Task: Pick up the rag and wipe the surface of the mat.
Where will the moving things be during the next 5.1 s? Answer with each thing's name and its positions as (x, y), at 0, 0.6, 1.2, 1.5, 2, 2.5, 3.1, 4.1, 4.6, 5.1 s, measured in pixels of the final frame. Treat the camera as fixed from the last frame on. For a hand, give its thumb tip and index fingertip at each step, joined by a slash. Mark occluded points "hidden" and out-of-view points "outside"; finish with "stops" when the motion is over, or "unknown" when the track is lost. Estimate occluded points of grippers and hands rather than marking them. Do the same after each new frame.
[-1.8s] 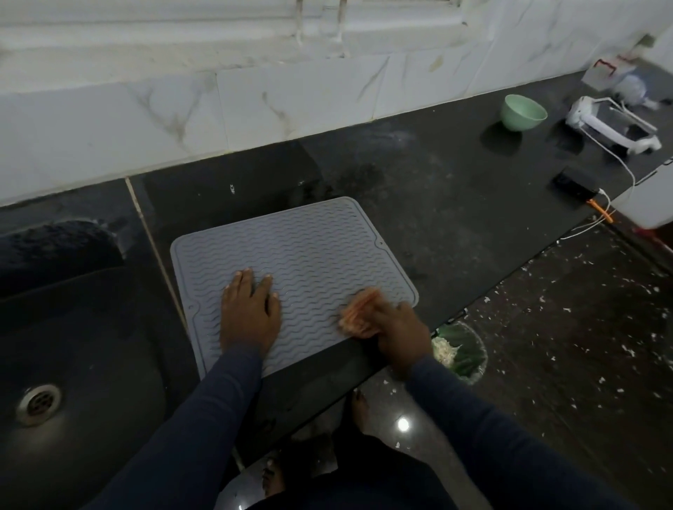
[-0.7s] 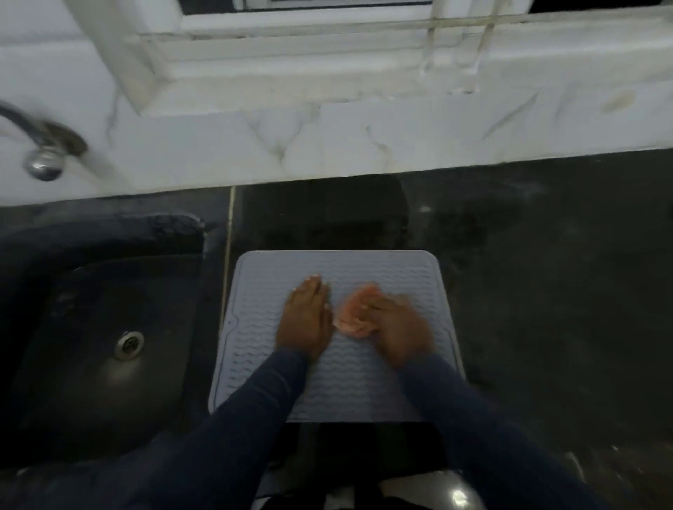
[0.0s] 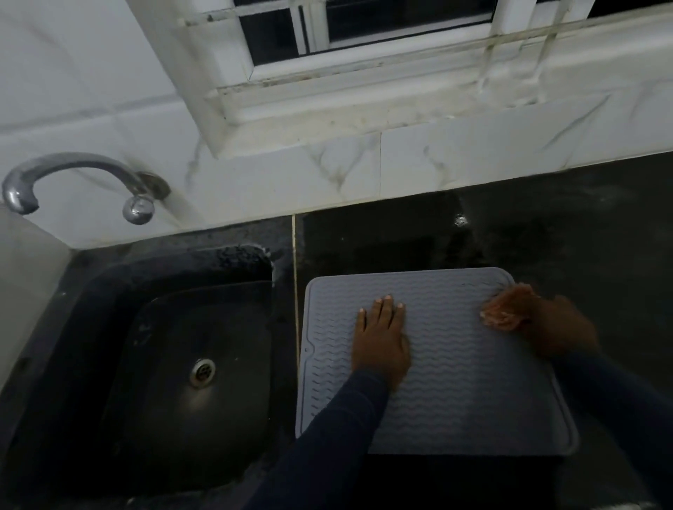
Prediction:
red-orange checkered rag: (509, 308) (504, 309) (500, 307) (440, 325) (470, 340) (410, 312) (418, 302) (485, 283) (431, 284) (438, 270)
left hand: (403, 329)/(398, 300) (401, 326)/(395, 298) (400, 325)/(394, 298) (405, 327)/(397, 298) (400, 326)/(395, 297) (406, 331)/(398, 301) (402, 326)/(395, 302) (400, 311)/(392, 286) (386, 303)/(374, 281) (390, 304)/(377, 282)
right hand: (496, 313)/(505, 306) (510, 316)/(505, 309) (492, 305)/(511, 309) (437, 333)/(437, 331) (467, 345)/(463, 339) (403, 329)/(398, 310) (421, 311)/(415, 303) (485, 279)/(489, 283) (431, 284)/(428, 272) (441, 269)/(440, 269)

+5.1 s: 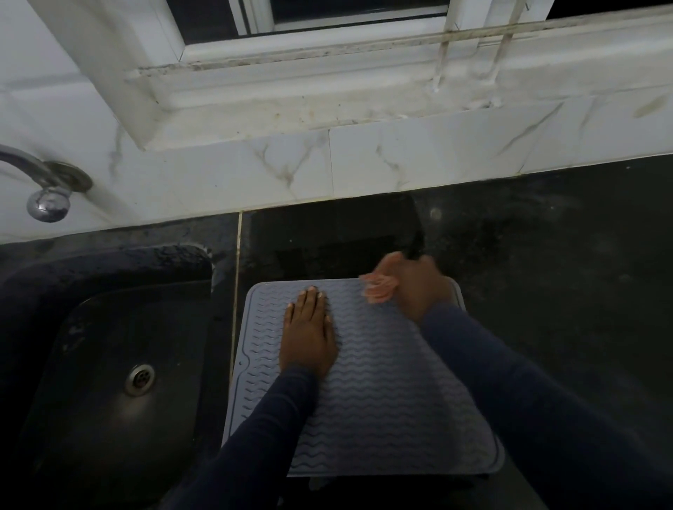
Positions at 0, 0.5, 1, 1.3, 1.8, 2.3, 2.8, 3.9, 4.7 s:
red-orange checkered rag: (382, 281) (415, 297) (326, 302) (427, 296) (350, 314) (372, 303) (452, 316) (416, 339) (414, 327)
left hand: (330, 315)/(321, 290) (329, 316)/(322, 289) (331, 319)/(324, 290) (329, 316)/(322, 291) (343, 332)/(337, 304) (340, 331)/(336, 305) (339, 330)/(334, 304) (336, 337)/(333, 307) (328, 333)/(324, 304)
right hand: (384, 280)/(385, 279) (413, 287)/(416, 283) (330, 306)/(333, 298) (428, 285)/(435, 288) (351, 325)/(350, 306) (368, 311)/(364, 303) (448, 319)/(456, 315) (410, 341)/(413, 333) (411, 331)/(421, 317)

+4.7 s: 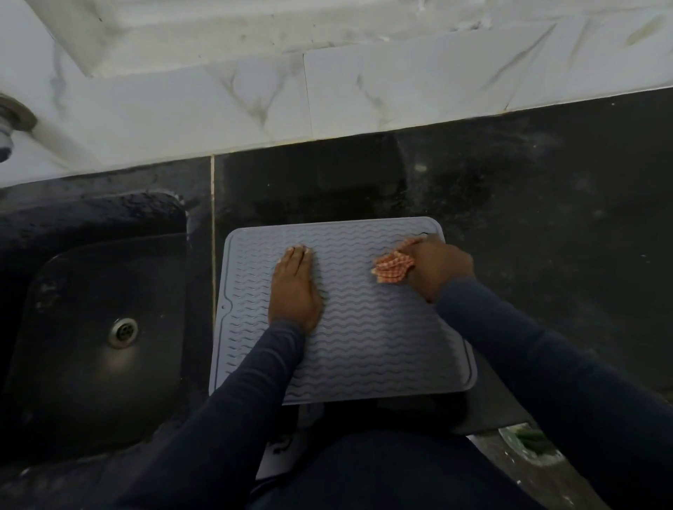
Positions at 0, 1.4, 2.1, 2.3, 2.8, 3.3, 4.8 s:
red-orange checkered rag: (395, 266) (441, 279) (437, 284) (347, 251) (420, 255) (329, 241) (410, 235)
left hand: (311, 275)/(305, 248) (314, 275)/(307, 251) (314, 273)/(307, 252) (323, 262)/(310, 235) (318, 262)/(307, 239) (324, 260)/(313, 237) (325, 259)/(311, 236)
right hand: (393, 269)/(403, 257) (437, 282)/(444, 274) (443, 281)/(444, 279) (356, 254)/(347, 251) (431, 246)/(437, 242) (339, 246)/(335, 233) (410, 241)/(433, 239)

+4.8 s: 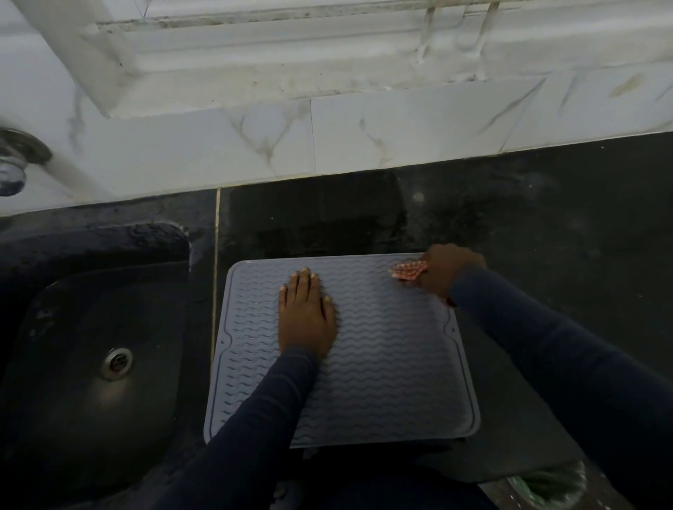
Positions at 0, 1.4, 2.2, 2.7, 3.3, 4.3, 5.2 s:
red-orange checkered rag: (410, 271) (334, 262) (391, 251) (434, 260) (461, 298) (468, 337) (492, 411)
left hand: (326, 294)/(312, 270) (338, 292)/(321, 267) (338, 294)/(322, 268) (340, 295)/(330, 267) (383, 326)/(372, 283) (421, 303)/(410, 270) (442, 362)/(434, 332)
right hand: (410, 278)/(433, 276) (347, 260)/(339, 254) (389, 260)/(403, 263) (425, 262)/(433, 261) (477, 297)/(456, 286) (473, 332)/(454, 326) (492, 408)/(468, 392)

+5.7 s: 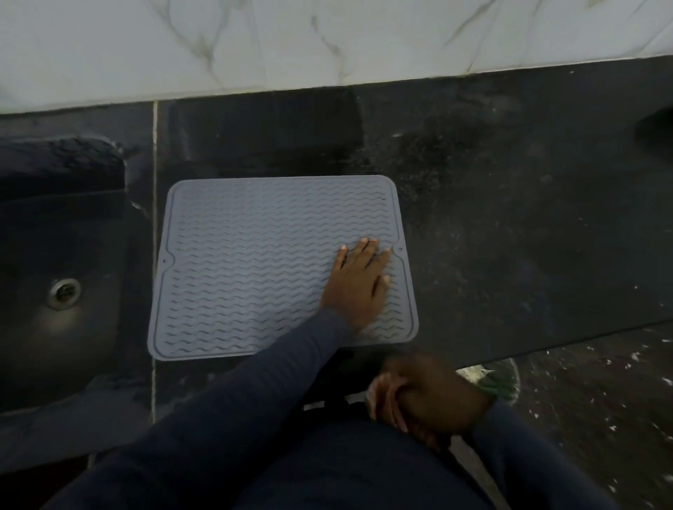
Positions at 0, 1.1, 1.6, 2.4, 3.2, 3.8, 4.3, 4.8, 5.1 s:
red-orange checkered rag: (391, 401) (243, 342) (238, 315) (256, 370) (241, 298) (283, 313) (149, 321) (261, 335) (263, 321)
left hand: (385, 271)/(384, 248) (217, 317)/(233, 302) (237, 306)/(252, 295) (206, 355)/(252, 330) (274, 324)/(242, 292) (268, 296)/(258, 295) (122, 310)/(114, 292) (263, 348)/(257, 307) (263, 334)/(261, 306)
right hand: (391, 392)/(382, 396) (250, 322)/(244, 310) (237, 351)/(224, 307) (220, 337)/(227, 331) (316, 269)/(320, 260) (319, 264)/(324, 258) stops

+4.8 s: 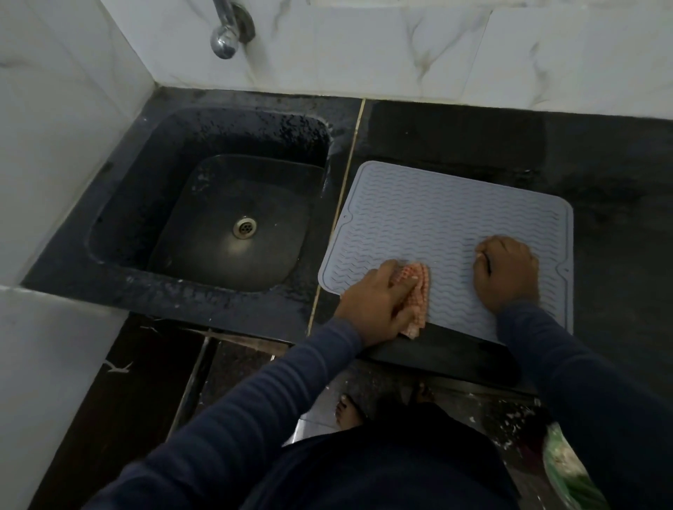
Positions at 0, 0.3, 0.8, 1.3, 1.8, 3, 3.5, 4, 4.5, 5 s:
red-orange checkered rag: (412, 298) (417, 287) (387, 269) (315, 261) (336, 273) (326, 278) (307, 275) (336, 268) (377, 273) (396, 270)
left hand: (412, 309)/(414, 274) (416, 297)/(417, 274) (392, 267)/(386, 254) (328, 266)/(310, 253) (345, 269)/(330, 268) (332, 283)/(323, 270) (313, 285)/(305, 273) (347, 270)/(330, 267) (383, 276)/(372, 271) (406, 280)/(387, 270)

